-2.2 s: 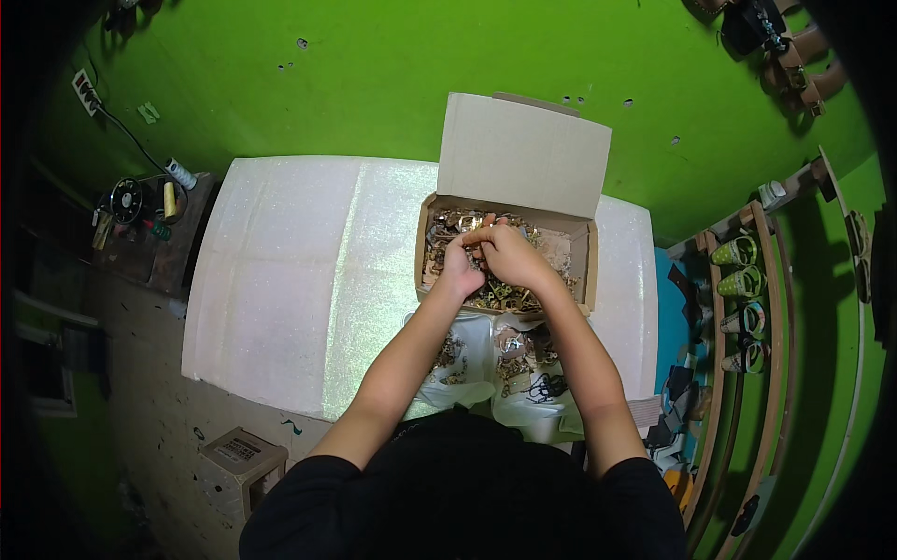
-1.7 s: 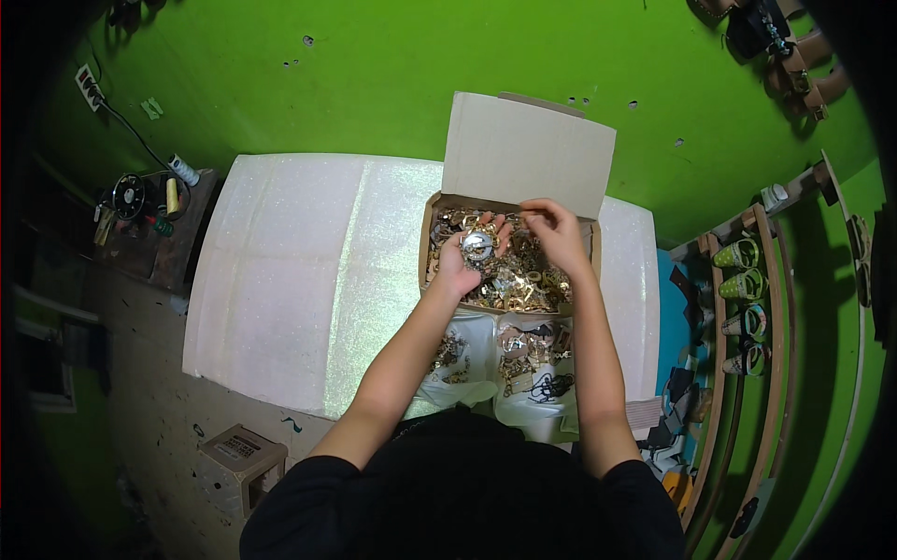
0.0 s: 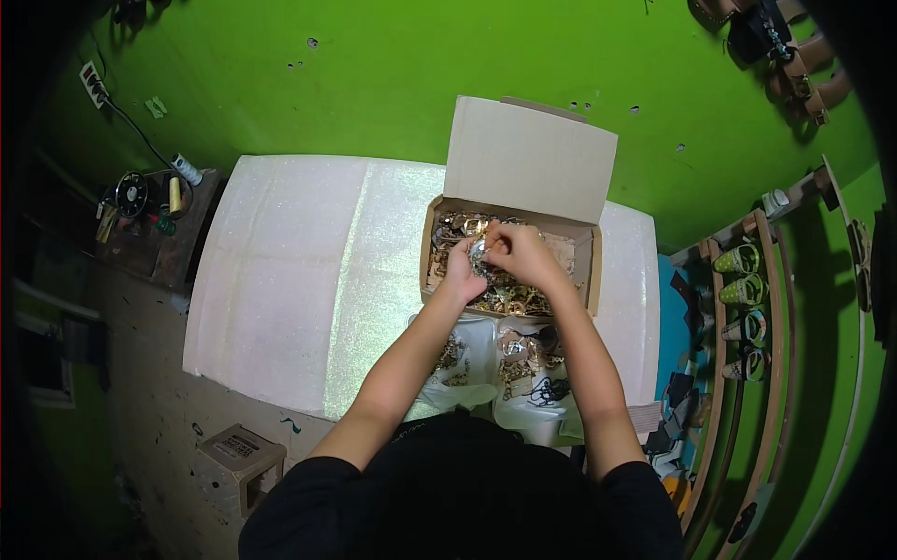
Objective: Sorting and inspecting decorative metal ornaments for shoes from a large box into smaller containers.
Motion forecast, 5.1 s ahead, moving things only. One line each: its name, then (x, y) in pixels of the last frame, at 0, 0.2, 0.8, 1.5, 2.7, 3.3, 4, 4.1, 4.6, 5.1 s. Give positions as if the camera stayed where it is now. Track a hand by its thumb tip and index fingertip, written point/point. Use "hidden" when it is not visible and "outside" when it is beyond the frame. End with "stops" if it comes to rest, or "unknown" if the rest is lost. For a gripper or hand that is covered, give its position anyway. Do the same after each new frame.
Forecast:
handful of gold and silver metal ornaments: (475, 262) (479, 262) (478, 262) (478, 253) (473, 253) (457, 253) (452, 244) (452, 243) (457, 248) (471, 262)
tan oval buckle with silver back: (479, 251) (480, 254) (482, 254) (493, 246) (534, 252) (534, 262) (540, 272) (535, 271) (543, 267) (537, 273)
left hand: (478, 237)/(496, 224) (481, 239)/(498, 229) (476, 238)/(492, 235) (477, 235)/(497, 223) (466, 239)/(483, 223) (450, 239)/(466, 223) (445, 228)/(458, 211) (447, 225)/(460, 208) (450, 231)/(465, 214) (462, 245)/(481, 229)
right hand: (493, 255)/(495, 247) (488, 251)/(486, 244) (494, 250)/(496, 236) (509, 253)/(511, 245) (545, 232)/(520, 241) (547, 242)/(531, 245) (551, 255)/(532, 251) (547, 253)/(527, 251) (541, 264)/(537, 258) (552, 265)/(533, 254)

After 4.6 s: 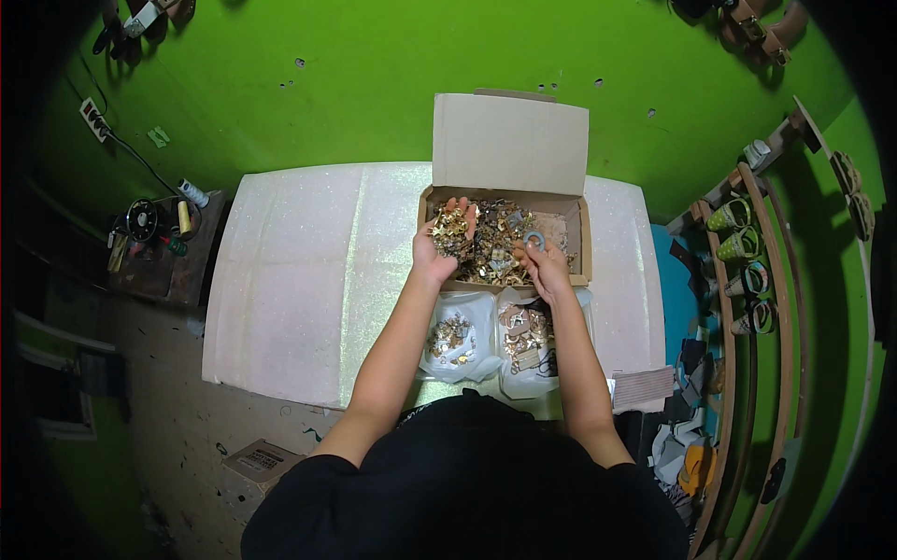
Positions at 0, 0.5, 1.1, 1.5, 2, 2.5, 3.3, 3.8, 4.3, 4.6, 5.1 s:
handful of gold and silver metal ornaments: (450, 231) (464, 242) (468, 245) (468, 248) (468, 248) (467, 250) (475, 245) (461, 223) (461, 220) (458, 224) (459, 231)
tan oval buckle with silver back: (534, 241) (528, 247) (526, 246) (521, 254) (517, 254) (539, 325) hidden hidden (510, 316) stops
small shiny metal bar ornament: hidden hidden hidden hidden hidden hidden hidden (481, 238) (500, 231) (510, 231) (516, 241)
left hand: (442, 217)/(453, 199) (454, 228)/(469, 210) (460, 232)/(475, 217) (459, 232)/(475, 217) (459, 233)/(474, 218) (460, 235)/(475, 217) (466, 230)/(481, 216) (453, 211)/(465, 193) (450, 207)/(462, 191) (448, 209)/(459, 195) (450, 217)/(460, 203)
right hand: (532, 238)/(527, 234) (541, 236)/(522, 229) (528, 234)/(524, 231) (515, 244)/(515, 243) (524, 250)/(518, 238) (545, 318)/(542, 313) (510, 286)/(510, 279) (485, 246)/(483, 231) (501, 232)/(502, 224) (512, 235)/(518, 222) (518, 234)/(515, 230)

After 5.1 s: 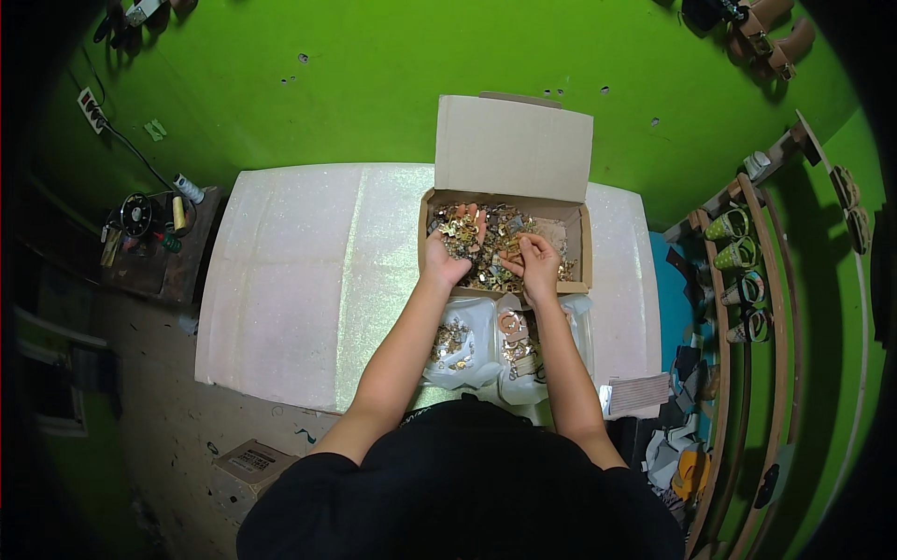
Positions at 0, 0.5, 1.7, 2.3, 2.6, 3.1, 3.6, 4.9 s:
small shiny metal bar ornament: (517, 246) (510, 249) (504, 247) (496, 260) (499, 262) (529, 276) (518, 316) hidden
right hand: (520, 240)/(517, 236) (517, 240)/(511, 244) (514, 240)/(493, 243) (501, 256)/(489, 249) (499, 262)/(494, 248) (529, 272)/(529, 264) (533, 326)/(530, 312) (485, 232)/(486, 229)

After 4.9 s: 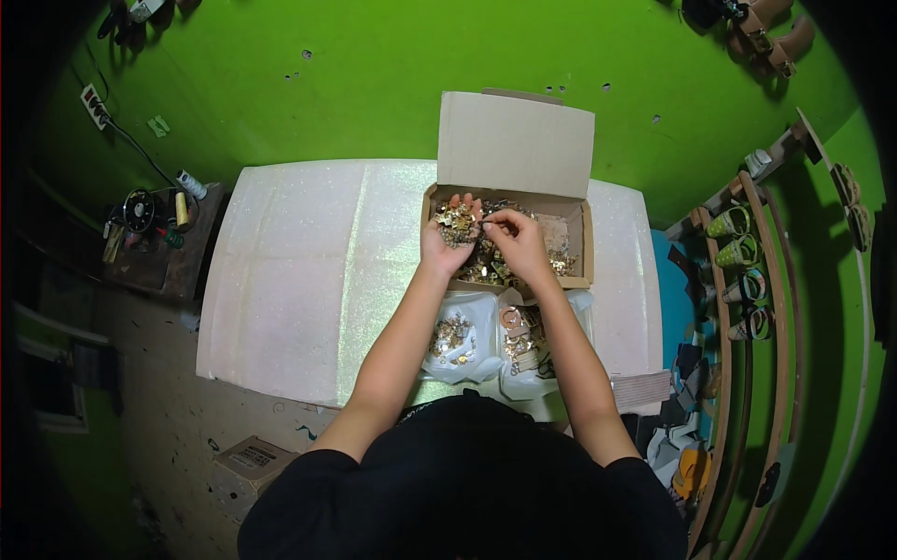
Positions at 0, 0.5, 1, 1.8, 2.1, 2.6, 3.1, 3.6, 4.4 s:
handful of gold and silver metal ornaments: (457, 224) (458, 228) (456, 231) (501, 250) (509, 257) (502, 257) (501, 258) (489, 250) (468, 236)
thin black cord: (485, 220) (493, 186) (518, 176) (588, 325) (578, 355) (560, 359) (555, 358) hidden hidden
left hand: (444, 210)/(456, 197) (449, 214)/(459, 202) (448, 219)/(457, 205) (495, 234)/(508, 223) (503, 240)/(516, 230) (496, 241)/(510, 231) (494, 239)/(509, 229) (480, 230)/(496, 218) (457, 224)/(468, 208)
right hand: (487, 227)/(488, 223) (502, 190)/(501, 189) (532, 172)/(526, 164) (599, 325)/(598, 316) (588, 357)/(588, 351) (575, 359)/(567, 352) (567, 356)/(565, 352) (501, 281)/(513, 256) (496, 227)/(496, 224)

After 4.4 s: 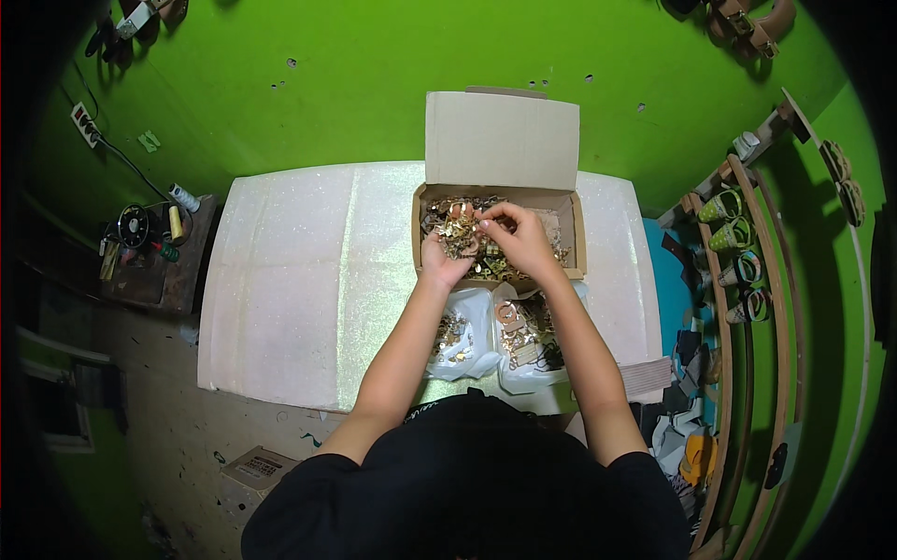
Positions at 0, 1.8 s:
thin black cord: (478, 220) (569, 346)
left hand: (446, 223)/(456, 206) (465, 229)/(477, 219)
right hand: (485, 223)/(485, 220) (581, 348)/(581, 344)

